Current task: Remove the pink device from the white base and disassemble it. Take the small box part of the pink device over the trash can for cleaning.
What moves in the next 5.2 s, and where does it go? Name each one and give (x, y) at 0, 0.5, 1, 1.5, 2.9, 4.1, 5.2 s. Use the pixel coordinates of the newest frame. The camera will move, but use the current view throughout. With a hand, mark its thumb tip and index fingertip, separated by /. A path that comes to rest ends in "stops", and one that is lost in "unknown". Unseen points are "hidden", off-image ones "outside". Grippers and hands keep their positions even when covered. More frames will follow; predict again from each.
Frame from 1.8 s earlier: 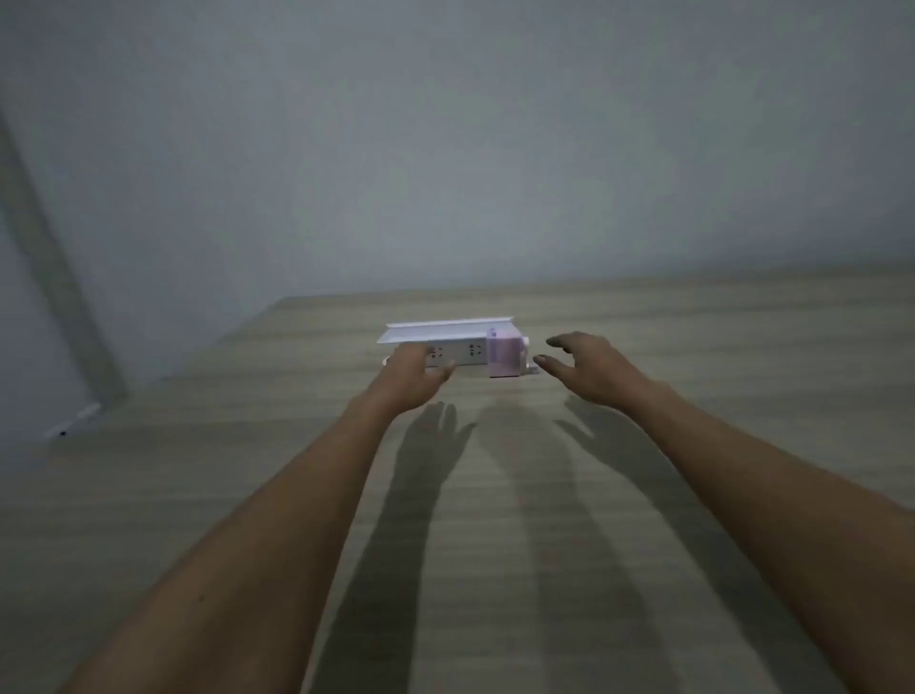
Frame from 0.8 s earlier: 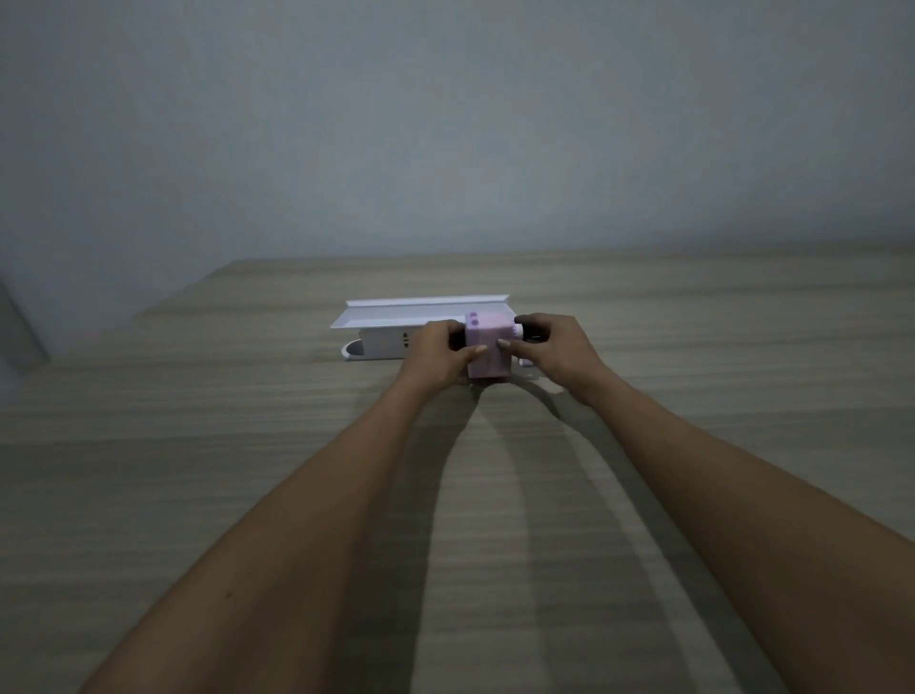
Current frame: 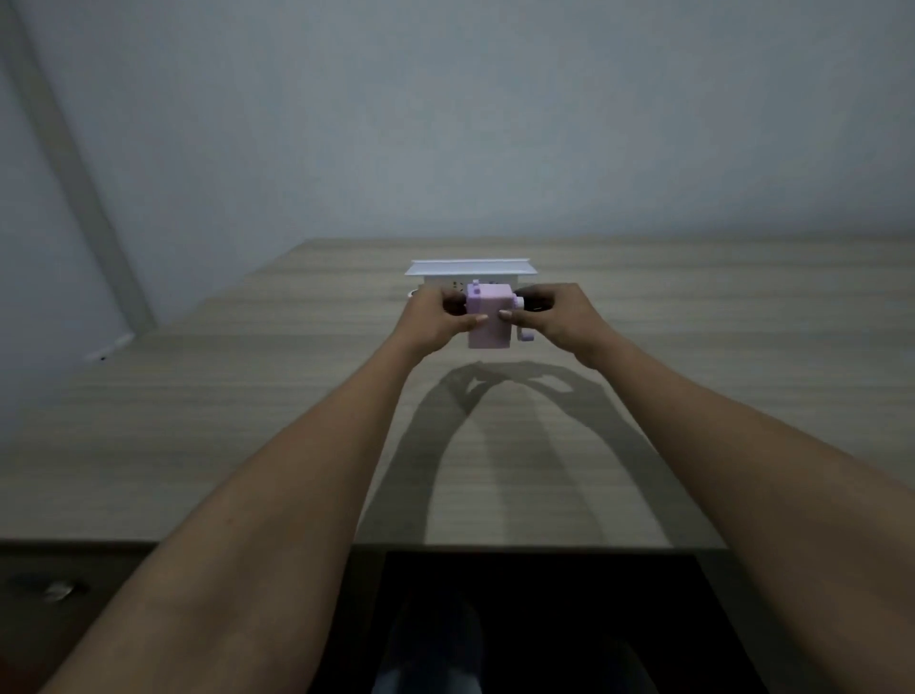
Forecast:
pink pencil sharpener body: (490, 315) (491, 379) (490, 377) (492, 375) (504, 384) stops
small pink shavings box: hidden hidden hidden (459, 388) (712, 301) outside outside
left hand: (480, 323)/(476, 312) (482, 388)/(470, 368) (481, 405)/(474, 364) (458, 407)/(449, 366) (696, 315)/(670, 269) outside outside
right hand: (507, 319)/(509, 304) (510, 384)/(513, 358) (505, 396)/(505, 353) (506, 396)/(501, 363) (739, 315)/(732, 278) outside outside

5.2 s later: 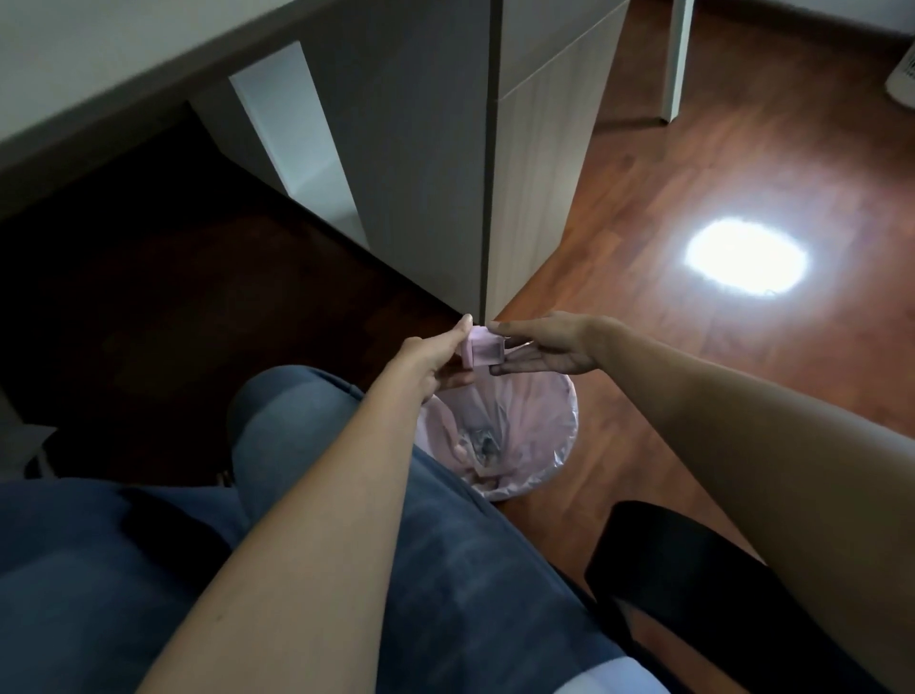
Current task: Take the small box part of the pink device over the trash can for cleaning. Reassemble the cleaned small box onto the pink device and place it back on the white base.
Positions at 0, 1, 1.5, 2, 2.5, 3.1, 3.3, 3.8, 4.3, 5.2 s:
small pink shavings box: (483, 346) (482, 318) (485, 241) outside outside hidden hidden outside outside outside
left hand: (476, 316)/(465, 346) (474, 330)/(462, 318) (477, 279)/(459, 233) outside outside unknown
right hand: (484, 327)/(495, 350) (502, 324)/(492, 310) (512, 275)/(499, 229) (524, 9)/outside outside unknown

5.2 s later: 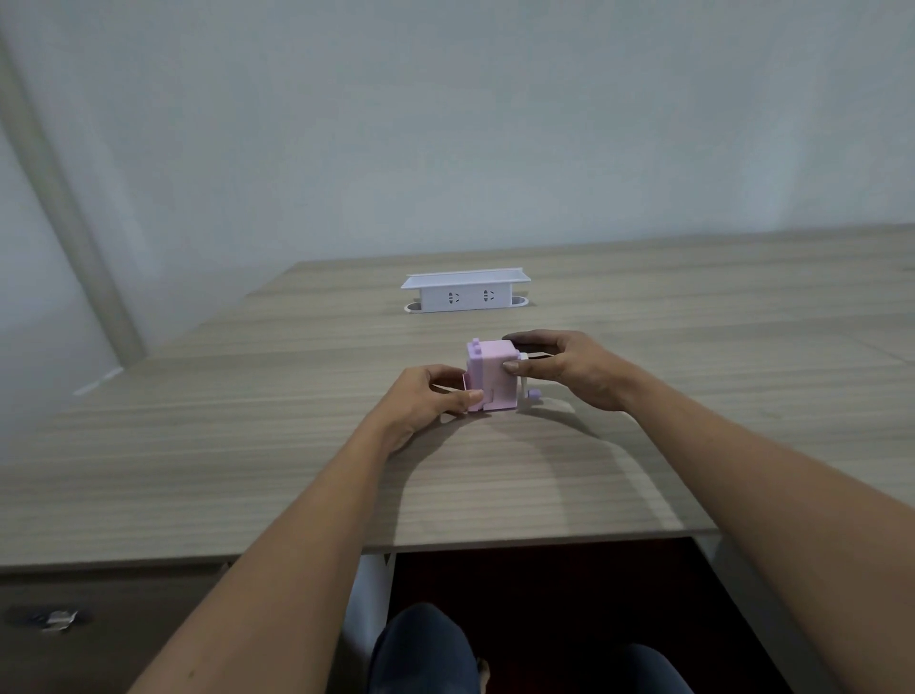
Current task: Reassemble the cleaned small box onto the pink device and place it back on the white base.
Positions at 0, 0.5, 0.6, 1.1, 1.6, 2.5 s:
pink pencil sharpener body: (495, 373) (496, 340) (493, 320) (495, 272) (500, 293) (503, 290)
left hand: (480, 398)/(475, 384) (488, 362)/(483, 346) (486, 342)/(481, 327) (488, 286)/(487, 279) (495, 305)/(493, 303) (474, 296)/(453, 287)
right hand: (512, 371)/(507, 344) (515, 355)/(502, 326) (512, 333)/(503, 307) (511, 285)/(506, 266) (514, 303)/(518, 286) (529, 290)/(543, 282)

